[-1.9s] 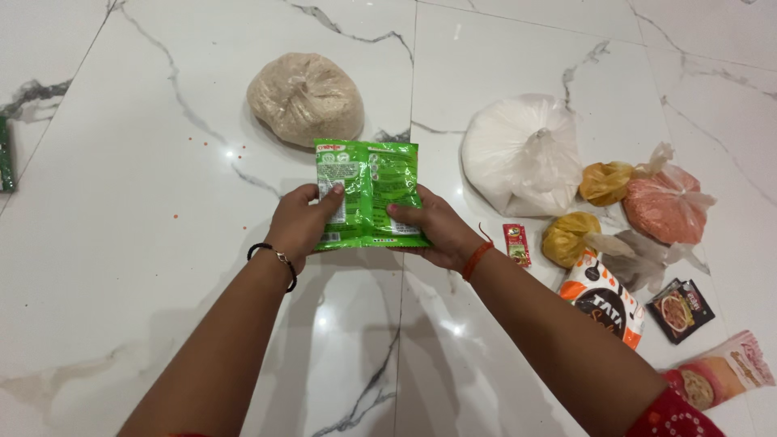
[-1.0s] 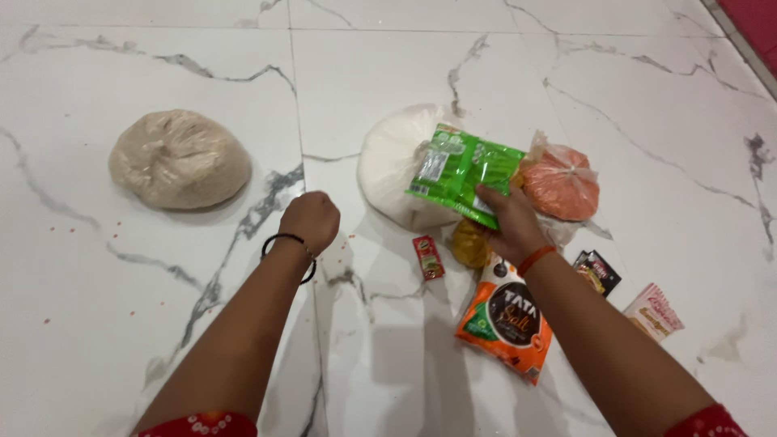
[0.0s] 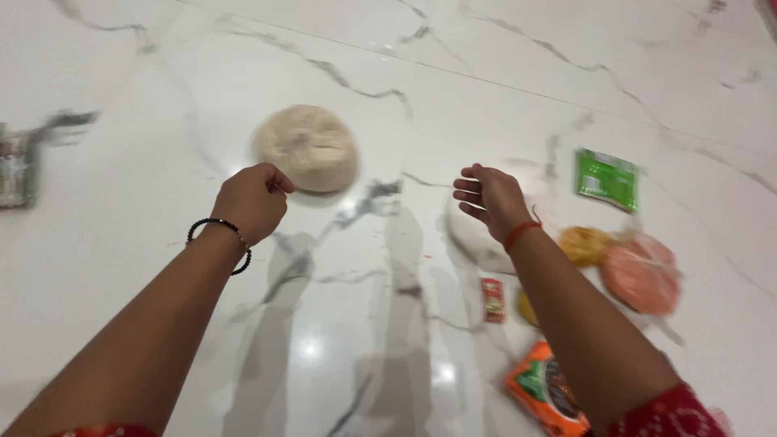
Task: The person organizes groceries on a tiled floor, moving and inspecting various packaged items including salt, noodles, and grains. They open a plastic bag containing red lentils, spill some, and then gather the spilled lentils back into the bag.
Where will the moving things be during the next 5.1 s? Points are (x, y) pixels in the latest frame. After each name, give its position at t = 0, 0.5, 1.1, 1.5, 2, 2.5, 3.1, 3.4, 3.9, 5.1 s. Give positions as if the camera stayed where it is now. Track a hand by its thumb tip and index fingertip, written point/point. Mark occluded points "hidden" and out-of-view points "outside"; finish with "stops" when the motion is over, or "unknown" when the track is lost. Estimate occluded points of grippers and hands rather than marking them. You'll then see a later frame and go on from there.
Nutririch soya chunks packets: (16, 168) (16, 168) (16, 168) (32, 167) (187, 191) (245, 215) (291, 266) (343, 224) (388, 240) (358, 234)
left hand: (275, 197)/(286, 193) (63, 232)/(76, 228) (23, 219)/(43, 207) (80, 213)/(38, 151) (173, 230)/(188, 195) (239, 209)/(216, 167) (277, 254)/(267, 216) (332, 225)/(339, 193) (372, 243)/(385, 210) (320, 194)/(336, 188)
right hand: (478, 167)/(464, 174) (268, 137)/(270, 153) (171, 165)/(178, 167) (181, 171)/(201, 171) (196, 190)/(208, 166) (300, 184)/(317, 165) (407, 209)/(420, 198) (404, 216)/(423, 191) (386, 259)/(398, 219) (423, 184)/(394, 209)

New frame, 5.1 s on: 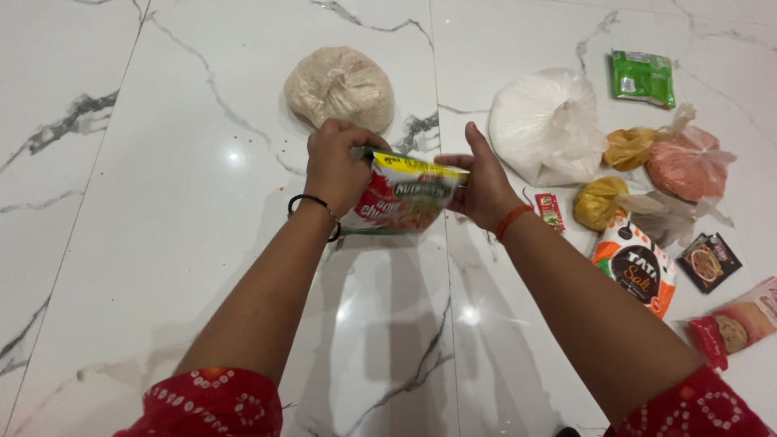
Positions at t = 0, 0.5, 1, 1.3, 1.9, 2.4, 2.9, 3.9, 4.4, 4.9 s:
Nutririch soya chunks packets: (401, 194) (402, 212) (385, 171) (373, 215) (414, 210) (408, 202) (411, 215) (524, 149) (702, 170) (743, 236)
left hand: (367, 157)/(383, 147) (369, 170)/(389, 152) (361, 166)/(364, 119) (364, 192)/(381, 153) (390, 167)/(393, 123) (395, 224)/(388, 163) (389, 216)/(395, 179) (393, 164)/(402, 172) (482, 161)/(489, 157) (551, 156)/(550, 155)
right hand: (471, 130)/(437, 162) (426, 173)/(418, 190) (421, 173)/(424, 140) (411, 188)/(409, 123) (401, 180)/(401, 177) (403, 160)/(401, 158) (423, 236)/(406, 187) (542, 158)/(530, 155) (712, 185)/(694, 187) (751, 239)/(735, 243)

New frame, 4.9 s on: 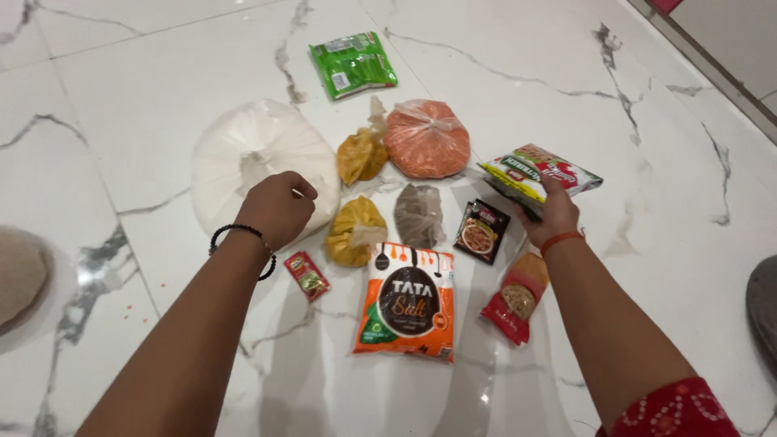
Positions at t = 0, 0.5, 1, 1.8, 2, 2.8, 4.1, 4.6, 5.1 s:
Nutririch soya chunks packets: (539, 176) (514, 165) (506, 152) stops
clear plastic bag of beige grain: (18, 276) (18, 276) (18, 276) (18, 276) (18, 276) outside (85, 353) (44, 372) (65, 381)
left hand: (303, 206)/(308, 199) (310, 205)/(314, 197) (199, 239)/(208, 225) outside outside outside outside outside outside
right hand: (547, 175)/(540, 179) (515, 187)/(513, 190) (433, 146)/(424, 149) (73, 270)/(50, 267) (13, 286)/outside (23, 357)/(28, 355) (31, 359)/(56, 320) outside (27, 389)/outside

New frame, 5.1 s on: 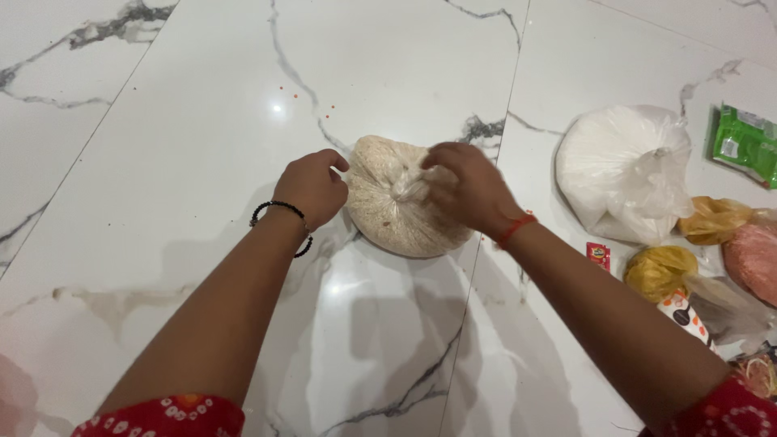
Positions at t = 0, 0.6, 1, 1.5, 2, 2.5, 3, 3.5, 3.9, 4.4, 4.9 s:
clear plastic bag of beige grain: (408, 197) (416, 207) (436, 225) (436, 233) (448, 234) (442, 238) (439, 237) (447, 242) (446, 240) (446, 239) (455, 242)
left hand: (336, 187)/(341, 170) (343, 192)/(349, 174) (360, 187)/(369, 174) (379, 200)/(387, 185) (379, 199)/(387, 186) (384, 193)/(394, 180) (389, 197)/(401, 183) (445, 270)/(468, 188) (443, 242)/(447, 216) (436, 234)/(443, 204) (446, 217)/(452, 214)
right hand: (433, 188)/(427, 170) (411, 222)/(413, 198) (452, 204)/(476, 203) (476, 255)/(426, 221) (467, 238)/(461, 223) (461, 244)/(466, 198) (458, 262)/(452, 221) (470, 230)/(471, 233) (471, 239)/(468, 230) (456, 248)/(462, 228) (457, 272)/(444, 262)

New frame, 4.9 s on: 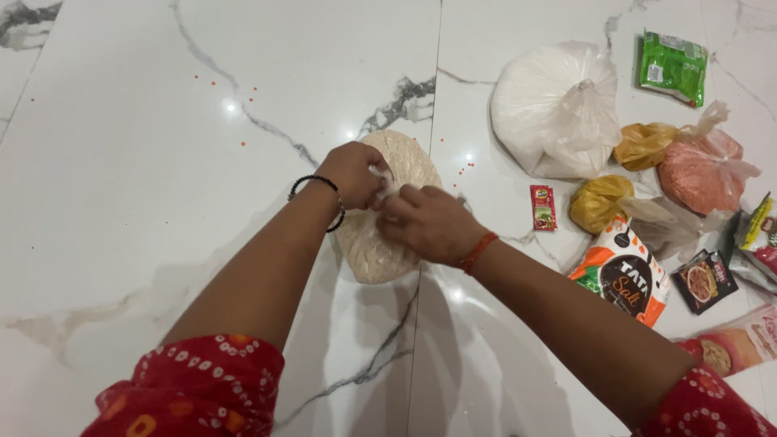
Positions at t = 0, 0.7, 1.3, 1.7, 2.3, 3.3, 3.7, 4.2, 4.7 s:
clear plastic bag of beige grain: (388, 206) (396, 207) (390, 201) (396, 207) (383, 210) (458, 205) (477, 213) stops
left hand: (381, 184)/(387, 180) (385, 163)/(387, 156) (385, 167)/(391, 162) (406, 205)/(399, 191) (394, 203)/(403, 198) (386, 179)/(398, 174) (451, 161)/(429, 155) (539, 75)/(548, 106) (707, 86)/(666, 69)
right hand: (398, 236)/(383, 228) (417, 224)/(420, 241) (421, 180)/(419, 181) (399, 176)/(395, 152) (382, 220)/(388, 191) (481, 213)/(481, 199) (492, 151)/(515, 113) (626, 72)/(706, 14) (670, 157)/(622, 161)

